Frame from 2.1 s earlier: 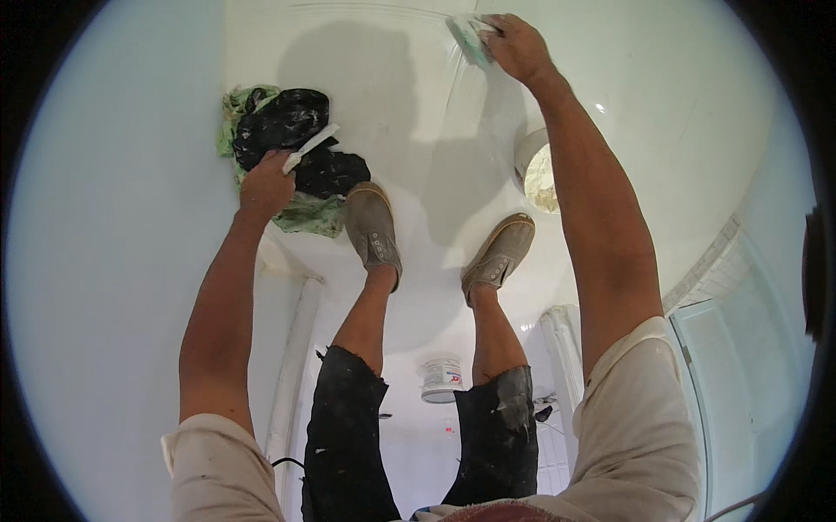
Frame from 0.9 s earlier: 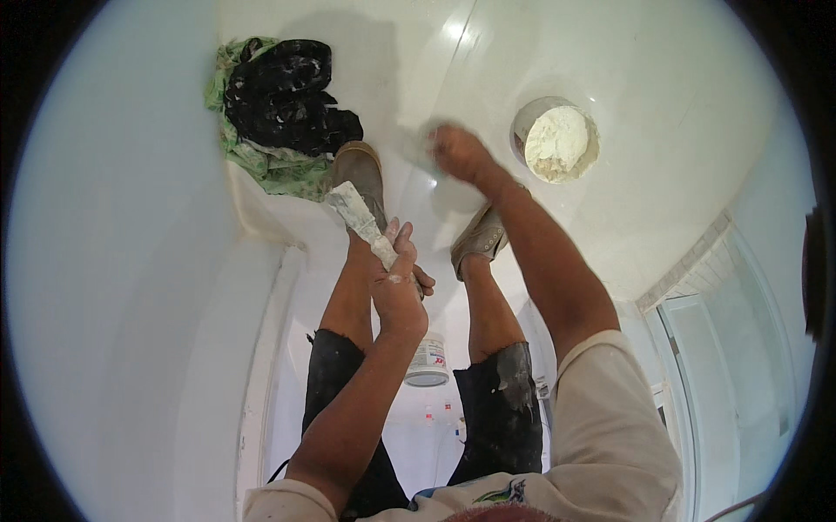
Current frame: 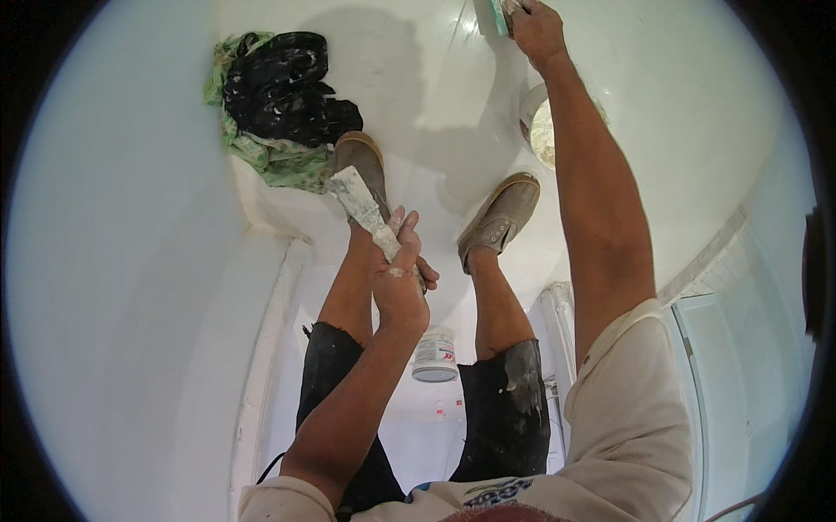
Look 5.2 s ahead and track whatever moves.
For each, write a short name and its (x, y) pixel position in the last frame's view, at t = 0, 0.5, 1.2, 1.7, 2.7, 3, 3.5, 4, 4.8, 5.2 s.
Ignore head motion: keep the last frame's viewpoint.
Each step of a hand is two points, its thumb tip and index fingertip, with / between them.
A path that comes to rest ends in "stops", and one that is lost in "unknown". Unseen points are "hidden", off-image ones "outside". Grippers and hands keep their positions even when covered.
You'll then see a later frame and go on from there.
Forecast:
teal rubber grout float: (504, 14) (446, 63) (448, 65) (449, 47) (455, 129) outside (509, 199) (526, 153) (537, 160) (486, 35)
paste-covered putty knife: (374, 222) (368, 222) (371, 224) (373, 217) (380, 210) (377, 216) (351, 240) (342, 231) (378, 219) (281, 192)
left hand: (412, 234)/(404, 215) (408, 230)/(405, 214) (411, 229)/(403, 212) (411, 224)/(406, 204) (426, 233)/(412, 204) (421, 240)/(417, 212) (389, 265)/(390, 231) (388, 257)/(384, 221) (431, 255)/(416, 213) (368, 209)/(355, 166)
right hand: (496, 18)/(494, 21) (452, 68)/(449, 56) (453, 64)/(452, 54) (469, 57)/(465, 45) (459, 101)/(444, 85) outside (522, 191)/(509, 181) (540, 139)/(538, 153) (551, 159)/(541, 147) (494, 42)/(493, 25)

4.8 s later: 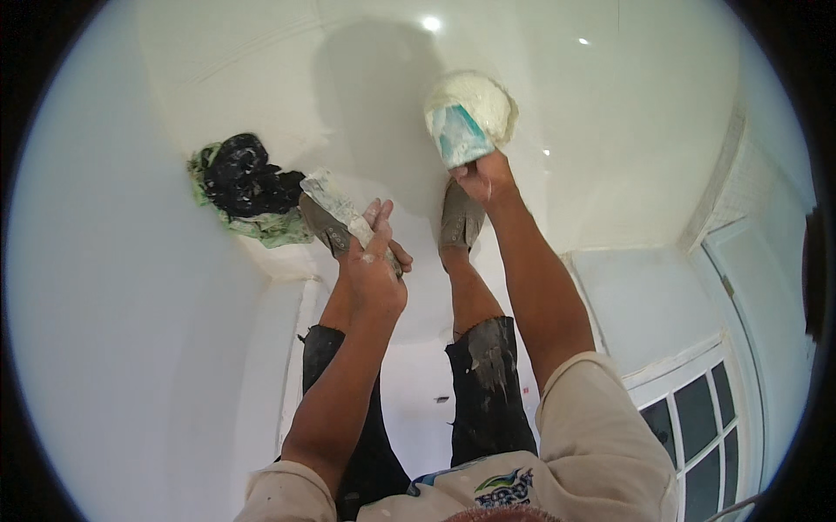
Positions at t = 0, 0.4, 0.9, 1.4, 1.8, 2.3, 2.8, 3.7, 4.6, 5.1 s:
teal rubber grout float: (461, 136) (370, 75) (331, 47) (273, 69) (288, 59) (274, 69) (256, 68) (231, 80) (438, 148) (449, 139)
paste-covered putty knife: (350, 219) (280, 218) (242, 177) (224, 174) (206, 180) (202, 189) (209, 186) (211, 179) hidden hidden
left hand: (388, 229)/(379, 208) (316, 209)/(316, 193) (262, 166)/(273, 160) (244, 158)/(257, 153) (216, 162)/(233, 156) (209, 170)/(226, 160) (213, 167)/(231, 156) (216, 160)/(232, 152) (288, 154)/(288, 145) (326, 151)/(321, 142)
right hand: (471, 130)/(461, 125) (374, 79)/(375, 63) (328, 51)/(339, 39) (280, 66)/(286, 54) (293, 62)/(299, 51) (277, 73)/(277, 63) (257, 73)/(262, 63) (235, 77)/(235, 67) (452, 139)/(444, 139) (457, 131)/(450, 127)

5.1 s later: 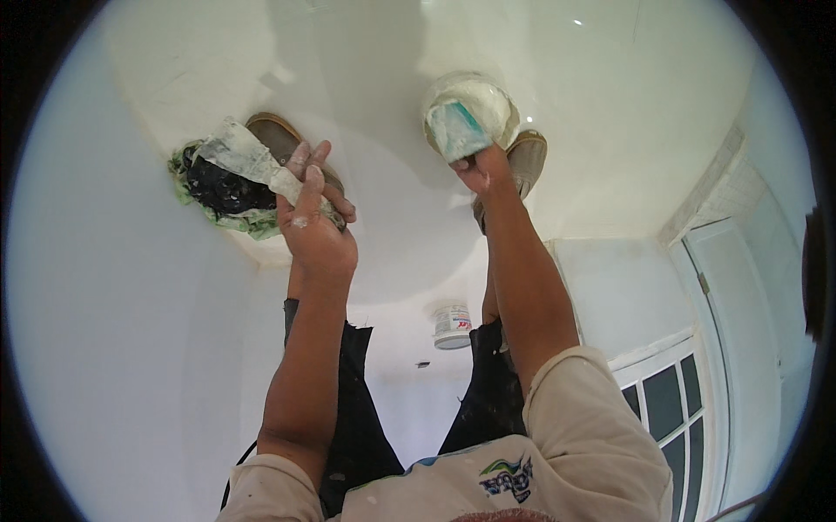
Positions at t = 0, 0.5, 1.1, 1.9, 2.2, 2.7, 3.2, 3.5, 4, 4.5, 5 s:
teal rubber grout float: (458, 130) (294, 45) (152, 94) (189, 67) (159, 83) (180, 103) (196, 68) (204, 50) (175, 81) (266, 28) (284, 41)
paste-covered putty knife: hidden (459, 208) (462, 202) (468, 189) (467, 185) (466, 177) (464, 170) (474, 168) (457, 166) (464, 163) (487, 173)
left hand: (317, 170)/(309, 148) (452, 214)/(446, 210) (459, 203)/(475, 199) (458, 238)/(444, 220) (441, 220)/(432, 204) (456, 232)/(444, 216) (450, 228)/(442, 212) (452, 227)/(449, 210) (444, 232)/(434, 215) (446, 223)/(444, 210) (471, 233)/(462, 218)
right hand: (469, 123)/(461, 116) (301, 37)/(285, 22) (161, 94)/(158, 88) (193, 60)/(188, 53) (164, 74)/(159, 78) (176, 92)/(179, 91) (196, 61)/(196, 59) (204, 43)/(203, 48) (170, 73)/(170, 75) (257, 19)/(254, 27) (279, 33)/(276, 36)

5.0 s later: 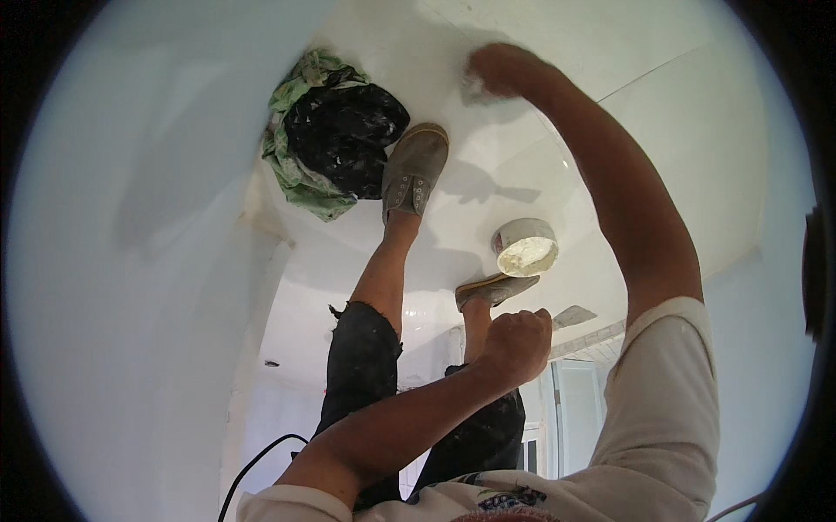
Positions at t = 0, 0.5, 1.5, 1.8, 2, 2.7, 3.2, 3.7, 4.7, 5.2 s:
teal rubber grout float: (479, 89) (472, 55) (516, 146) (549, 175) (514, 121) (526, 135) (552, 143) (541, 154) (597, 108) (578, 148)
paste-covered putty knife: (559, 321) (549, 328) (507, 337) (505, 339) (507, 339) (512, 341) (518, 341) (523, 340) (516, 342) (506, 339)
left hand: (532, 341)/(529, 331) (526, 350)/(521, 333) (493, 348)/(490, 339) (491, 351)/(488, 340) (500, 354)/(500, 336) (497, 355)/(494, 345) (504, 350)/(498, 344) (508, 350)/(502, 345) (502, 351)/(497, 345) (491, 352)/(485, 343)
right hand: (487, 83)/(477, 76) (480, 42)/(469, 35) (528, 153)/(537, 145) (552, 179)/(555, 172) (511, 129)/(518, 123) (541, 132)/(522, 115) (564, 142)/(569, 130) (557, 150)/(555, 134) (605, 108)/(603, 101) (580, 146)/(582, 135)

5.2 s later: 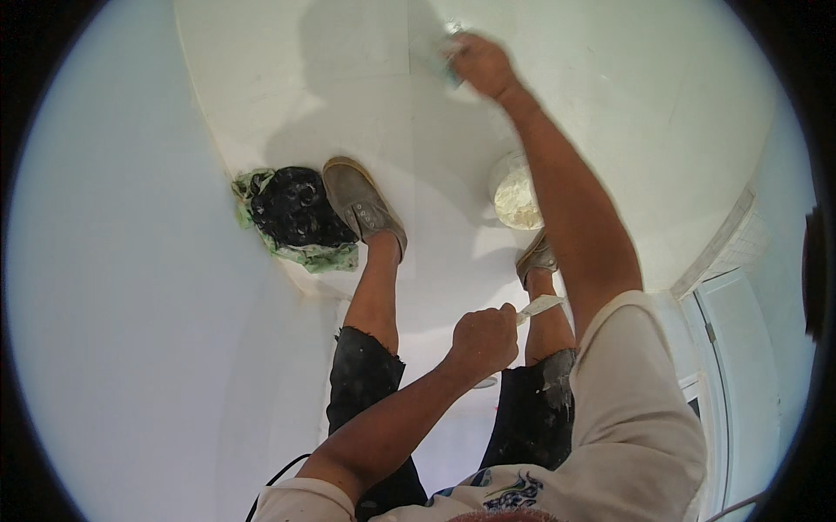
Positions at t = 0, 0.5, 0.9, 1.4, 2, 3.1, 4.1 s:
teal rubber grout float: (452, 59) (420, 90) (458, 111) (423, 133) (429, 146) (466, 61) (654, 183)
paste-covered putty knife: (529, 311) (527, 313) (526, 315) (524, 317) (526, 320) hidden (520, 287)
left hand: (509, 333)/(501, 324) (502, 340)/(496, 335) (508, 344)/(497, 334) (505, 337)/(499, 332) (506, 339)/(502, 332) (500, 345)/(493, 333) (529, 299)/(514, 288)
right hand: (444, 56)/(448, 44) (435, 87)/(444, 80) (465, 113)/(470, 102) (427, 136)/(422, 129) (428, 148)/(429, 137) (452, 57)/(454, 55) (664, 191)/(658, 177)

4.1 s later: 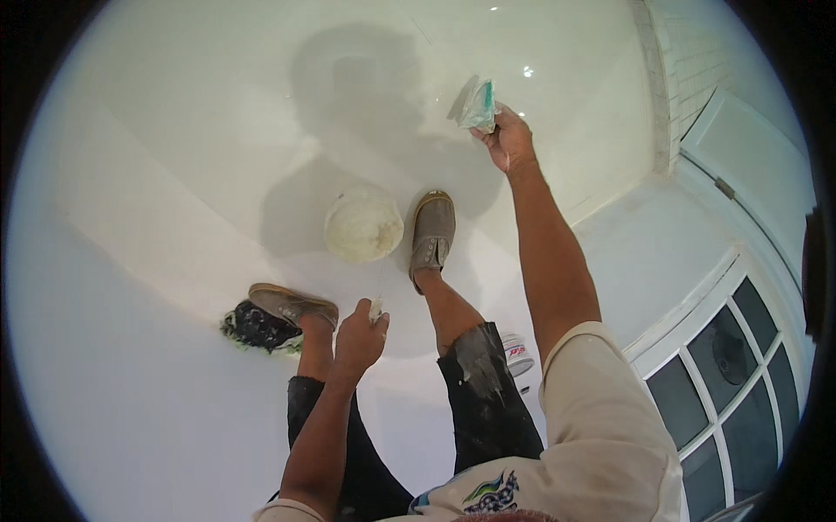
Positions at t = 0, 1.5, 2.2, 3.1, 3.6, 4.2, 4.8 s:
teal rubber grout float: (479, 107) (473, 123) (405, 53) (508, 205) (476, 150) (494, 176) (512, 208)
paste-covered putty knife: (375, 311) (393, 314) hidden (395, 314) (386, 310) (386, 310) (387, 303)
left hand: (386, 316)/(372, 314) (372, 329)/(367, 323) (382, 342)/(372, 335) (378, 330)/(366, 317) (371, 320)/(362, 310) (371, 325)/(360, 311) (369, 317)/(359, 307)
right hand: (494, 105)/(482, 97) (466, 117)/(470, 117) (424, 60)/(430, 62) (508, 198)/(509, 194) (476, 143)/(473, 142) (492, 168)/(489, 166) (513, 205)/(511, 201)

